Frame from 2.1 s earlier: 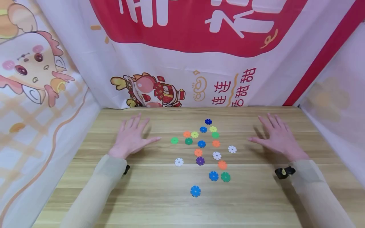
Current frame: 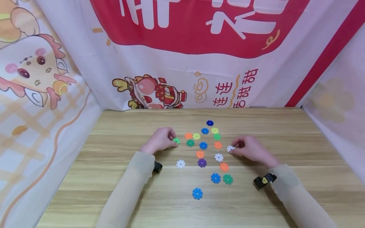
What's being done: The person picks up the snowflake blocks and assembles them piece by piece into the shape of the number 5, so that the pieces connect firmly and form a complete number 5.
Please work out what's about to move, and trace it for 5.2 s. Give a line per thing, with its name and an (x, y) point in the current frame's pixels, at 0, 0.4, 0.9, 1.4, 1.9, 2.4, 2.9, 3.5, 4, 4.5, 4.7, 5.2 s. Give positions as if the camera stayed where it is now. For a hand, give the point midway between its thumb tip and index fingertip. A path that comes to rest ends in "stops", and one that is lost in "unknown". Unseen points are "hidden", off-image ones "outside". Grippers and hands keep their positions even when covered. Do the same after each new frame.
light green snowflake block: (177, 141) (177, 141) (181, 141) (190, 142) (197, 145) (201, 147) (202, 148) stops
white snowflake block: (231, 149) (231, 148) (232, 138) (228, 139) (220, 145) (213, 146) (211, 147) (209, 149) stops
left hand: (174, 141) (175, 141) (179, 142) (188, 142) (194, 147) (196, 149) (197, 149) (198, 151) stops
right hand: (227, 149) (227, 148) (228, 138) (226, 137) (217, 143) (212, 143) (210, 145) (208, 146) (209, 147) (208, 147) (208, 147) (206, 150)

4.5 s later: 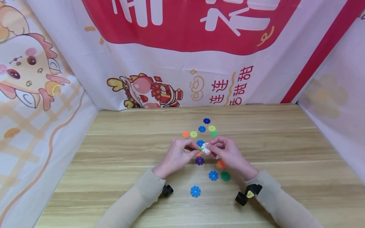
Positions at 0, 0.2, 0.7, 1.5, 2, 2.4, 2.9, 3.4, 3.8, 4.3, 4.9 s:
white snowflake block: (179, 163) (179, 163) (179, 163) (179, 163) (178, 162) (179, 161) (189, 151) (194, 149) (194, 149) (195, 149) (197, 150)
left hand: (197, 151) (197, 150) (196, 151) (188, 151) (177, 162) (179, 159) (186, 149) (191, 145) (192, 145) stops

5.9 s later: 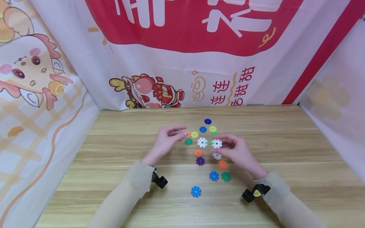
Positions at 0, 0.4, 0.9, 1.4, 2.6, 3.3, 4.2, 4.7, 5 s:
light green snowflake block: (209, 143) (211, 143) (212, 143) (212, 143) (210, 147) (216, 149) (215, 153) (216, 152) (218, 150)
white snowflake block: (217, 144) (218, 143) (219, 144) (220, 144) (218, 147) (223, 150) (223, 152) (223, 152) (225, 150)
white snowflake block: (202, 142) (204, 143) (204, 143) (205, 143) (203, 147) (208, 150) (207, 154) (209, 153) (211, 151)
dark green snowflake block: (189, 141) (189, 141) (189, 141) (191, 142) (196, 147) (201, 150) (201, 154) (202, 153) (203, 151)
left hand: (184, 131) (187, 138) (188, 141) (188, 142) (194, 147) (197, 151) (197, 154) (198, 154) (195, 149)
right hand: (211, 144) (212, 143) (212, 144) (213, 144) (210, 147) (208, 150) (206, 154) (207, 153) (209, 151)

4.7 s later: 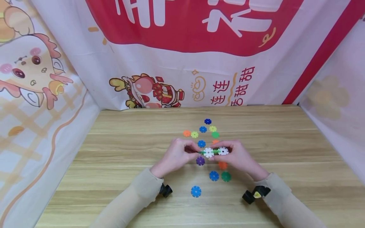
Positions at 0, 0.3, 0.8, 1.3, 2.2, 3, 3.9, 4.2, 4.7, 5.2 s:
orange snowflake block: (187, 134) (187, 134) (187, 134) (188, 134) (189, 137) (195, 146) (198, 149) (200, 149) (201, 150) (201, 147)
left hand: (198, 154) (195, 149) (185, 130) (185, 133) (186, 136) (191, 145) (195, 147) (195, 147) (197, 148) (198, 144)
right hand: (207, 152) (209, 151) (212, 150) (212, 150) (213, 148) (212, 149) (208, 150) stops

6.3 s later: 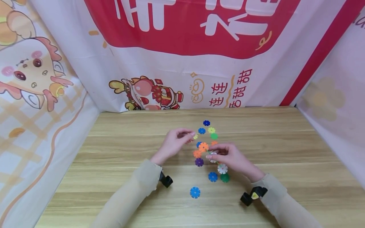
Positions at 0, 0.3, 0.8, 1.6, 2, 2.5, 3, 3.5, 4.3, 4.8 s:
light green snowflake block: (218, 163) (219, 163) (220, 162) (219, 162) (220, 162) (219, 162) (217, 164) (214, 168) (211, 171) (210, 172)
white snowflake block: (222, 168) (223, 168) (224, 168) (223, 167) (224, 168) (223, 169) (221, 171) (215, 176) (211, 179) (210, 180)
yellow snowflake block: (194, 136) (194, 136) (194, 136) (196, 140) (198, 144) (200, 146) (201, 146) (202, 147) stops
left hand: (193, 133) (191, 131) (191, 137) (192, 141) (194, 145) (197, 147) (197, 147) (199, 148) stops
right hand: (204, 153) (206, 152) (207, 152) (208, 150) (208, 149) stops

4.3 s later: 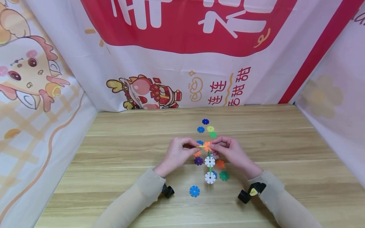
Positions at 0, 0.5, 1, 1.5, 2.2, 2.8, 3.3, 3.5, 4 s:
orange snowflake block: (197, 153) (197, 153) (197, 153) (197, 153) (196, 154) (196, 148) (195, 145) (196, 146) (198, 146)
left hand: (198, 148) (199, 149) (197, 147) (195, 149) (195, 155) (194, 149) (193, 146) stops

